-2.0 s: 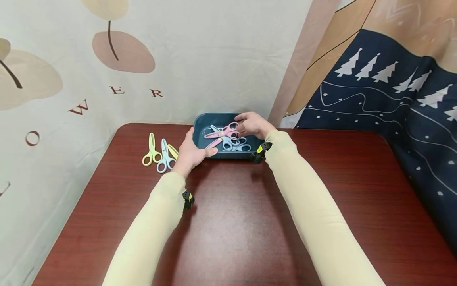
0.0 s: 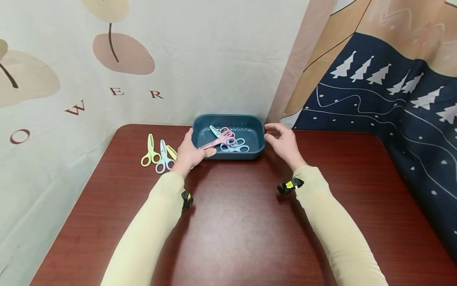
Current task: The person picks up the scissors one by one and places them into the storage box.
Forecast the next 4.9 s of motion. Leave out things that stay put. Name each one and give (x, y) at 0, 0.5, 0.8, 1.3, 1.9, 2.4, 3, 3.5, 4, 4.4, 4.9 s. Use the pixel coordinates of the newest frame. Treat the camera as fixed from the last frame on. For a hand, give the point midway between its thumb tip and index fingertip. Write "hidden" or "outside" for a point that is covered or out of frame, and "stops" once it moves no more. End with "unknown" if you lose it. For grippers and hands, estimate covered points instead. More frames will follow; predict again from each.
right hand: (259, 130) (259, 135) (257, 138) (253, 138) (251, 138) stops

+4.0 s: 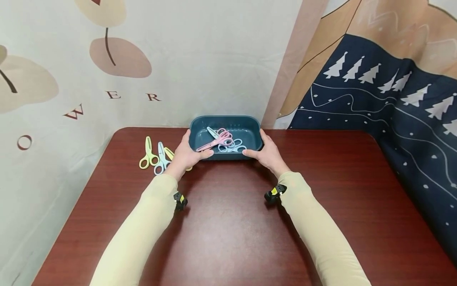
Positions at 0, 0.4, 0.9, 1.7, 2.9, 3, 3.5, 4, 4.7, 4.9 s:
left hand: (193, 140) (190, 140) (171, 141) (145, 148) (140, 157) (139, 158) (140, 161) (140, 161) (139, 158) (139, 157)

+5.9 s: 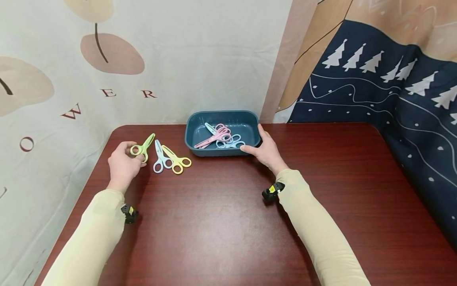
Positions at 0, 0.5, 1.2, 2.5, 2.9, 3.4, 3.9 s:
light green scissors: (144, 148) (146, 143) (155, 135) (181, 125) (191, 123) (202, 120) (210, 117)
left hand: (132, 150) (134, 146) (142, 137) (167, 126) (176, 122) (186, 117) (195, 114)

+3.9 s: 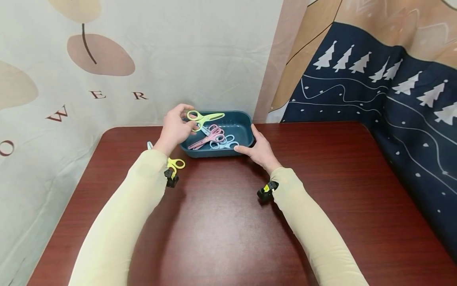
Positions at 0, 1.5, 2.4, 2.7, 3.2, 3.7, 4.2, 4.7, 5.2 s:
light green scissors: (204, 118) (213, 127) (226, 131) stops
left hand: (188, 115) (198, 121) (195, 123) (189, 121) (176, 125) (165, 130) (156, 138) (148, 145) (143, 153)

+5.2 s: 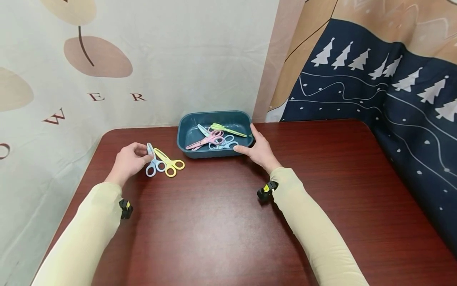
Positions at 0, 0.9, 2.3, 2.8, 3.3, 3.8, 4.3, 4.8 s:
light blue scissors: (154, 161) (153, 160) (151, 157) (149, 155) (148, 153) (149, 146) (155, 140) (164, 134)
left hand: (142, 152) (146, 164) (145, 167) (142, 165) (141, 159) (141, 151) (146, 143) (155, 136)

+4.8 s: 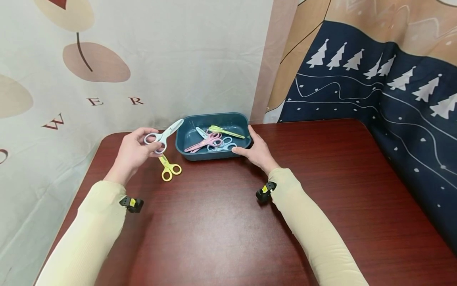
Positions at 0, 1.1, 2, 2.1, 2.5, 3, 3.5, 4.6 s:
light blue scissors: (163, 137) (182, 130) (197, 128) (199, 129) (204, 131) (212, 135) (217, 134) (224, 139)
left hand: (154, 139) (171, 128) (185, 126) (187, 126) (192, 127) (200, 128) (205, 128) (209, 132)

